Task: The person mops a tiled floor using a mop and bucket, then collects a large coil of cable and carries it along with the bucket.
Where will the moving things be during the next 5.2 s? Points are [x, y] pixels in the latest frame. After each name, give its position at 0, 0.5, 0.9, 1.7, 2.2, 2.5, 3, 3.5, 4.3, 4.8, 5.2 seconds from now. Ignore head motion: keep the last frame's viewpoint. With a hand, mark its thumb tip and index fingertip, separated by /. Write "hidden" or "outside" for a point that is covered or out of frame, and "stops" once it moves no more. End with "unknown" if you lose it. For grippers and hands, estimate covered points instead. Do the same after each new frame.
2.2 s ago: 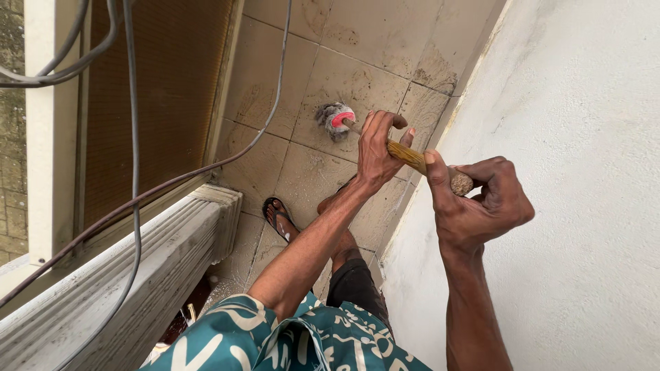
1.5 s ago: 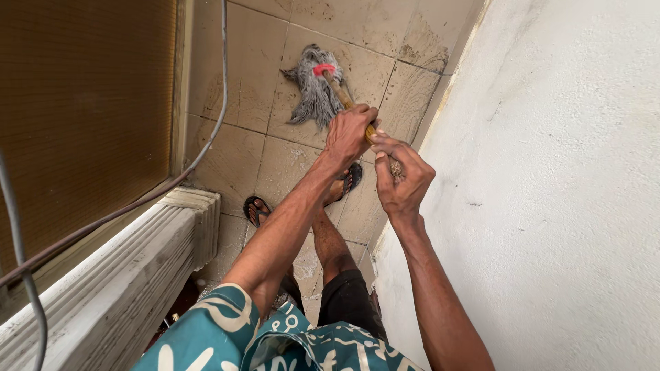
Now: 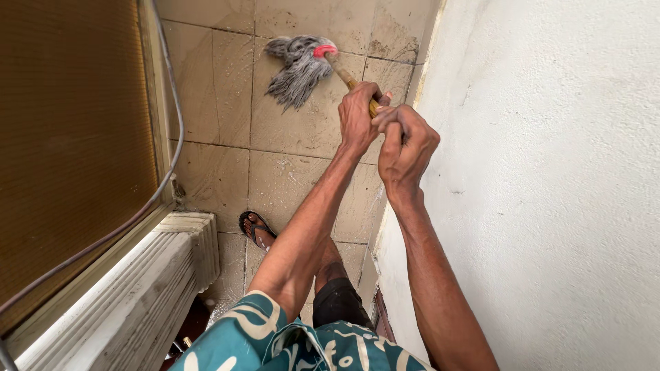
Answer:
string mop with wooden handle: [330, 59] [392, 144] [405, 130] outside outside outside outside outside outside [177, 3] outside
left hand: [393, 98]/[376, 105] [437, 165]/[426, 165] [434, 155]/[429, 152] [444, 36]/[445, 26] outside/[417, 0] outside outside outside outside [232, 23]/[224, 30] outside
right hand: [399, 121]/[384, 129] [467, 151]/[449, 157] [470, 127]/[463, 154] outside/[467, 11] outside outside outside outside outside outside outside

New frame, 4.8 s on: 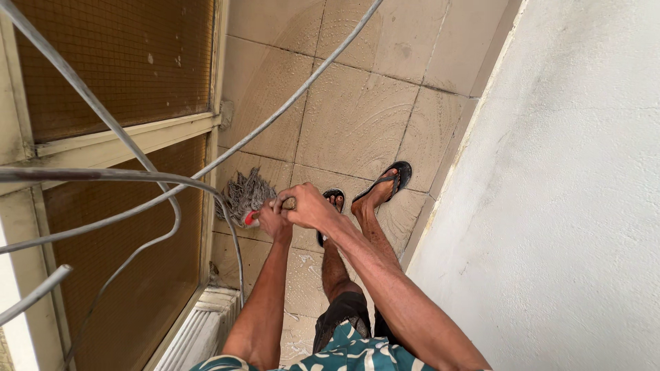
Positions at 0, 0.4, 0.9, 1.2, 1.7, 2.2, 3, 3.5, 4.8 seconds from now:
string mop with wooden handle: [250, 213] [312, 101] [475, 106] [489, 141] outside [393, 6] outside [294, 66] [491, 46]
left hand: [284, 200]/[277, 201] [361, 117]/[347, 115] [490, 147]/[477, 137] [495, 170]/[484, 172] [542, 42]/[538, 34] [428, 53]/[416, 46] outside [326, 80]/[311, 87] [504, 93]/[490, 95]
right hand: [295, 214]/[280, 207] [367, 146]/[358, 144] [511, 165]/[506, 156] [530, 167]/[527, 160] [606, 38]/[605, 23] [480, 19]/[471, 12] outside [344, 61]/[336, 55] [566, 30]/[561, 33]

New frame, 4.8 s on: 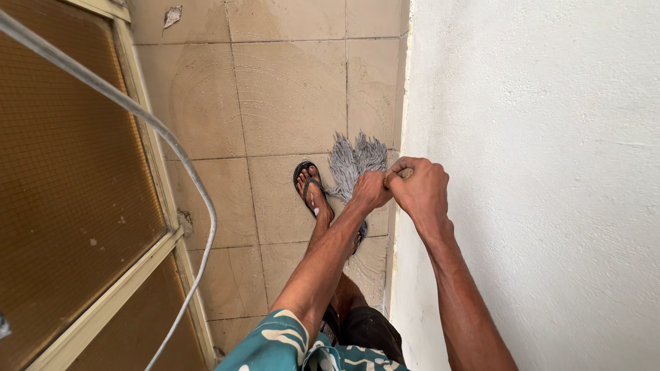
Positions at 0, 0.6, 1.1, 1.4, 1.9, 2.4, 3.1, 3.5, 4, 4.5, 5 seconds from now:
string mop with wooden handle: [359, 168] outside [320, 43] [267, 132] outside outside outside outside [168, 13] outside outside
left hand: [391, 185]/[383, 187] [399, 52]/[396, 47] [382, 75]/[375, 71] [315, 120]/[311, 119] outside outside outside outside [228, 35]/[221, 43] outside outside
right hand: [393, 175]/[393, 173] [422, 59]/[415, 51] [427, 61]/[417, 53] [326, 82]/[328, 85] outside outside outside outside outside outside outside

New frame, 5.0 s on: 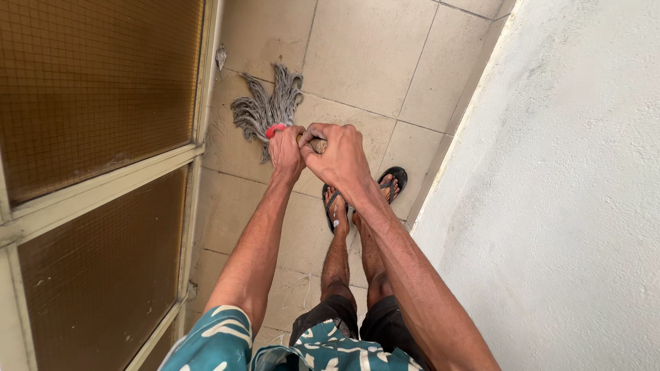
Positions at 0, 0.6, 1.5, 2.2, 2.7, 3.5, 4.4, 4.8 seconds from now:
string mop with wooden handle: [274, 126] [337, 94] [278, 52] outside outside outside outside [466, 103]
left hand: [310, 136]/[303, 136] [387, 92]/[376, 103] [314, 54]/[308, 63] outside outside [529, 62]/[513, 61] [535, 61]/[522, 57] [461, 158]/[459, 158]
right hand: [309, 147]/[305, 141] [417, 95]/[410, 90] [334, 13]/[327, 14] outside outside outside [611, 22]/[600, 13] [505, 108]/[500, 111]

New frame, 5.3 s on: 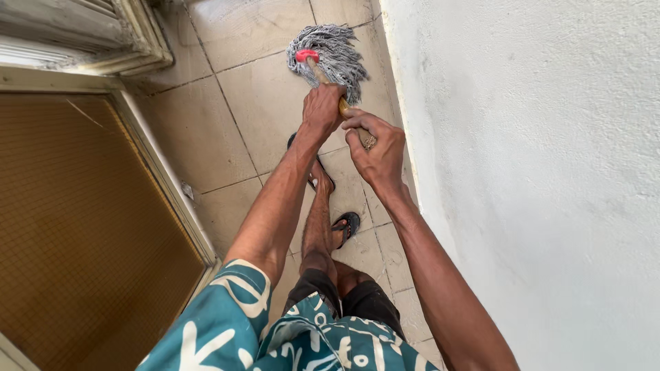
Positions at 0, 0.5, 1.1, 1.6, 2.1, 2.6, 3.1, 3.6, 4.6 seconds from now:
string mop with wooden handle: [316, 67] [243, 219] [256, 79] [264, 130] [293, 254] [367, 174] [298, 303] [295, 343] [425, 320]
left hand: [351, 110]/[343, 100] [291, 210]/[284, 209] [317, 93]/[310, 94] [324, 140]/[313, 141] [337, 230]/[331, 228] [419, 184]/[414, 182] [340, 284]/[336, 282] [320, 305]/[315, 302] [451, 317]/[451, 313]
right hand: [356, 136]/[349, 131] [300, 226]/[295, 225] [329, 110]/[319, 108] [340, 149]/[330, 149] [355, 241]/[351, 244] [447, 234]/[437, 231] [362, 300]/[357, 304] [326, 333]/[323, 333] [471, 355]/[467, 349]

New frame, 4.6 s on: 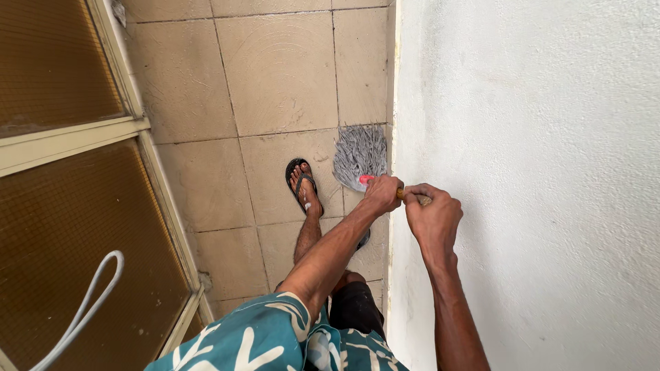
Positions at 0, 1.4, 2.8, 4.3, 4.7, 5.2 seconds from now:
string mop with wooden handle: [366, 176] [352, 228] [288, 356] outside outside outside
left hand: [398, 194]/[398, 190] [382, 219]/[380, 218] [321, 327]/[317, 323] outside outside outside
right hand: [412, 193]/[409, 189] [412, 256]/[406, 251] [319, 363]/[318, 360] outside outside outside

